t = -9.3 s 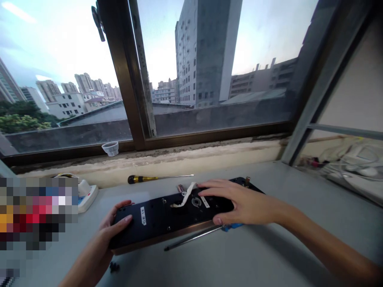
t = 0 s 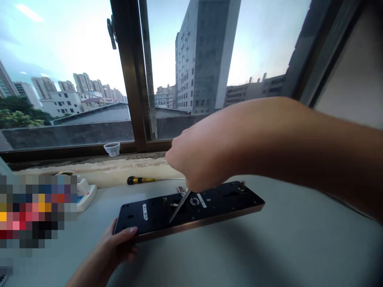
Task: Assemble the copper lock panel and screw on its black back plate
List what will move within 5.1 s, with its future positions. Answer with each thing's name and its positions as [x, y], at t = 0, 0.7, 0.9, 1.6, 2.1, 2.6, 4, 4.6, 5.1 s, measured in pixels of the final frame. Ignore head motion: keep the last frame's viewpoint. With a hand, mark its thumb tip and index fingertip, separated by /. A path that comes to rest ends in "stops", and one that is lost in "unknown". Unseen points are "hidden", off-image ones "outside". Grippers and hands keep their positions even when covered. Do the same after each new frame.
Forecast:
blue-handled screwdriver: [187, 195] [195, 187] [194, 187] [194, 186] [195, 187] [194, 186] [220, 183] [243, 150] [257, 146]
small black screw: [169, 222] [170, 222] [169, 222] [168, 221] [169, 222] [169, 222] hidden hidden [169, 209]
left hand: [142, 224]/[131, 218] [143, 224]/[131, 218] [143, 224]/[131, 218] [143, 225]/[131, 217] [143, 226]/[131, 217] [143, 226]/[131, 218] [160, 211]/[157, 210] [163, 202]/[154, 192] [170, 212]/[159, 204]
right hand: [184, 183]/[192, 172] [182, 174]/[197, 157] [186, 182]/[200, 164] [181, 155]/[200, 151] [182, 173]/[200, 159] [190, 123]/[199, 135] [235, 190]/[229, 186] [223, 159]/[219, 150] [271, 131]/[239, 145]

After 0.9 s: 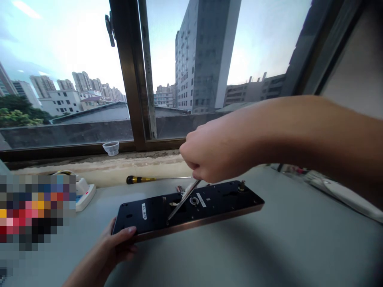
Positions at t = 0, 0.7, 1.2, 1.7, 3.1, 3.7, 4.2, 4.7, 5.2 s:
blue-handled screwdriver: [193, 187] [194, 186] [194, 187] [194, 186] [219, 183] [244, 149] [258, 145] [257, 146] [264, 154]
small black screw: [168, 222] [167, 221] [168, 222] [167, 222] hidden hidden [168, 209] [170, 211] [171, 214]
left hand: [142, 224]/[130, 218] [141, 224]/[130, 217] [142, 226]/[130, 217] [142, 226]/[130, 218] [159, 211]/[156, 209] [162, 201]/[153, 192] [169, 211]/[158, 204] [171, 214]/[160, 205] [173, 215]/[160, 206]
right hand: [185, 182]/[199, 163] [180, 154]/[199, 150] [181, 173]/[199, 158] [189, 122]/[199, 134] [235, 190]/[229, 186] [222, 158]/[219, 149] [272, 130]/[239, 144] [272, 135]/[238, 146] [275, 146]/[236, 155]

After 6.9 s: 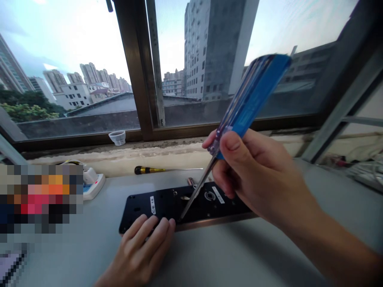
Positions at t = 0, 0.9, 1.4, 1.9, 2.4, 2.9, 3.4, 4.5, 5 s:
blue-handled screwdriver: [226, 136] [172, 139] [182, 136] [193, 137] [253, 116] [263, 108] [257, 124] [330, 133] [364, 123]
small black screw: [181, 219] [177, 219] [174, 220] [171, 220] hidden hidden hidden hidden hidden
left hand: [161, 242]/[174, 227] [160, 240]/[173, 226] [160, 241]/[174, 225] [161, 241]/[173, 226] [159, 236]/[174, 223] [162, 235]/[173, 220] [120, 261]/[125, 248] unknown
right hand: [222, 133]/[208, 157] [149, 137]/[164, 138] [157, 120]/[164, 115] [175, 103]/[183, 124] unknown

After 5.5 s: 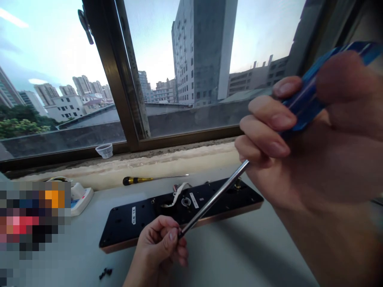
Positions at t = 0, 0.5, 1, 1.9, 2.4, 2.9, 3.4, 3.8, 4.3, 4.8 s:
blue-handled screwdriver: [266, 142] [257, 189] [226, 123] [188, 137] [172, 141] [161, 142] [165, 141] [167, 144] [161, 144] [160, 145]
small black screw: [180, 236] [183, 237] [174, 193] [168, 193] [165, 191] [169, 192] [171, 192] [170, 193] stops
left hand: [183, 231]/[177, 227] [187, 227]/[185, 228] [150, 181]/[151, 180] [172, 198]/[172, 201] stops
right hand: [338, 17]/[298, 94] outside/[327, 139] [255, 85]/[230, 88] [189, 116]/[184, 114] [174, 125]/[164, 119] [157, 118]/[154, 130] [147, 115]/[159, 115] [148, 102]/[159, 111] [148, 104]/[152, 112] [152, 99]/[151, 118]

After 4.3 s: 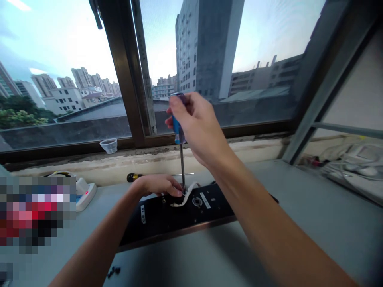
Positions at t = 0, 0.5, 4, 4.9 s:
blue-handled screwdriver: [180, 140] [182, 140] hidden [231, 150]
left hand: [183, 197]/[182, 199] [183, 197]/[181, 200] [194, 232]/[198, 233] [189, 220]/[192, 220]
right hand: [170, 94]/[170, 104] [181, 87]/[172, 110] unknown

